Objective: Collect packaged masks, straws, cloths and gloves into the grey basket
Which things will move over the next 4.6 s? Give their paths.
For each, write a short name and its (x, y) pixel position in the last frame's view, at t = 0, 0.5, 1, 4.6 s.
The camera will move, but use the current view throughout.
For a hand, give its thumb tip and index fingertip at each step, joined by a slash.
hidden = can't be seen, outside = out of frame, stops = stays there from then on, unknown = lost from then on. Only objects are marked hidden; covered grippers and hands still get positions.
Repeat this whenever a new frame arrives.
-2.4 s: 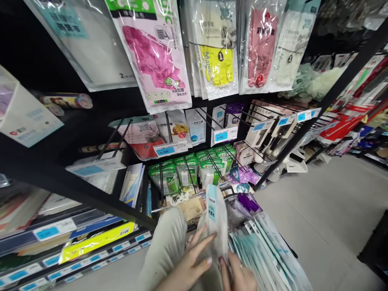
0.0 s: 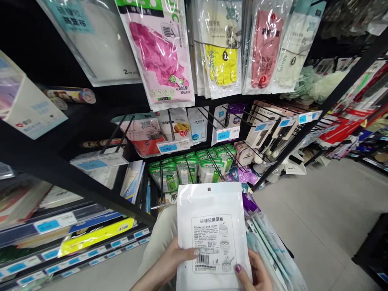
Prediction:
left hand: (200, 250)/(204, 223) (202, 253)/(206, 225) (201, 255)/(205, 229) (171, 241)/(171, 224)

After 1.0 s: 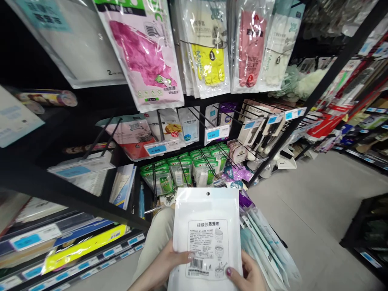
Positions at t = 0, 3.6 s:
left hand: (195, 254)/(200, 229) (167, 243)/(166, 227)
right hand: (226, 269)/(221, 253) (269, 267)/(267, 262)

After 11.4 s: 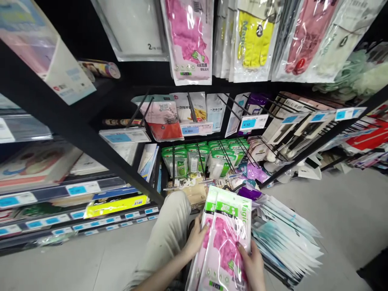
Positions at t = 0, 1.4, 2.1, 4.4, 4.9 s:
left hand: (208, 224)/(204, 212) (215, 236)/(219, 225) (217, 233)/(220, 222) unknown
right hand: (239, 242)/(242, 239) (242, 241)/(242, 236) (244, 240)/(245, 234) (249, 218)/(250, 219) (241, 212)/(244, 212)

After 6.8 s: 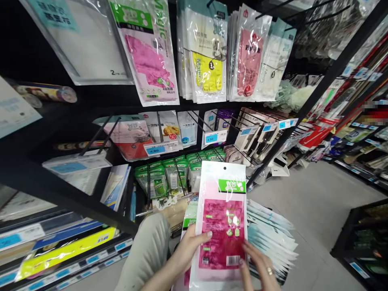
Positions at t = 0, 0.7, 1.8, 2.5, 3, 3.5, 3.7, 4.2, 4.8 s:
stack of pink glove packets: (187, 242) (187, 242) (187, 242) (199, 249) stops
single pink glove packet: (221, 226) (219, 234) (253, 204) (235, 223) (228, 230) (230, 227) (227, 230) (227, 221) (229, 221)
left hand: (214, 233)/(215, 225) (211, 238)/(211, 229) (237, 218)/(244, 210) (186, 271)/(192, 249) (182, 271)/(189, 248) (182, 271)/(189, 248) (182, 272)/(189, 247) (185, 271)/(189, 249) (185, 270)/(189, 249)

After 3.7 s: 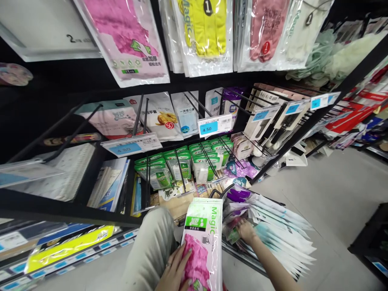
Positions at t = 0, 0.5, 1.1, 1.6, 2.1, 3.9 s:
single pink glove packet: (234, 226) (234, 218) (236, 219) (239, 218) (241, 227) hidden
right hand: (241, 231)/(236, 228) (238, 221)/(238, 223) (242, 217)/(241, 218) (245, 210)/(246, 210) (253, 224)/(254, 222) unknown

